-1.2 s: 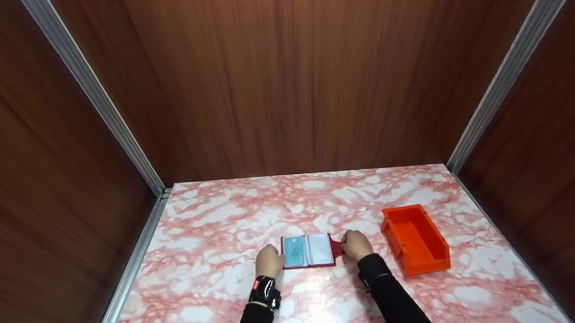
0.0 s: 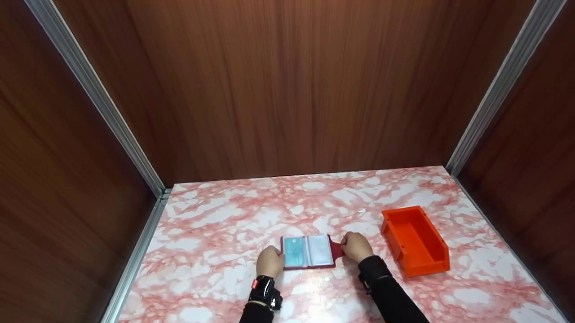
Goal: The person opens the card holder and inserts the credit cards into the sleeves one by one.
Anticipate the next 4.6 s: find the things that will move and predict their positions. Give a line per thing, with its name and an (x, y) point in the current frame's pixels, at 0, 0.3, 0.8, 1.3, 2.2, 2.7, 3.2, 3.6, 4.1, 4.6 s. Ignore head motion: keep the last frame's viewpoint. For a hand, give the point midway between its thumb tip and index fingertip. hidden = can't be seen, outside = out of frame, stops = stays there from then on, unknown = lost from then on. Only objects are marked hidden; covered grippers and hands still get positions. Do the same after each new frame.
red card holder: (308, 251) (308, 251) (308, 251) (311, 251) (319, 250) stops
left hand: (286, 252) (285, 251) (286, 249) (294, 247) (315, 247) (320, 250) (321, 252) stops

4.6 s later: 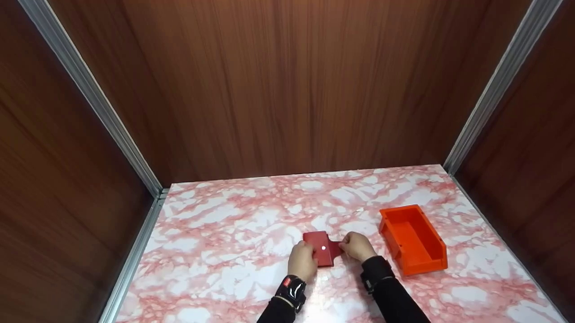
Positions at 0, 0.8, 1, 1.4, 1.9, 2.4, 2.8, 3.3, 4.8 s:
right hand: (347, 243) (340, 242) (339, 243) (336, 242) (334, 241) (332, 241) (330, 242) (331, 246) (330, 248)

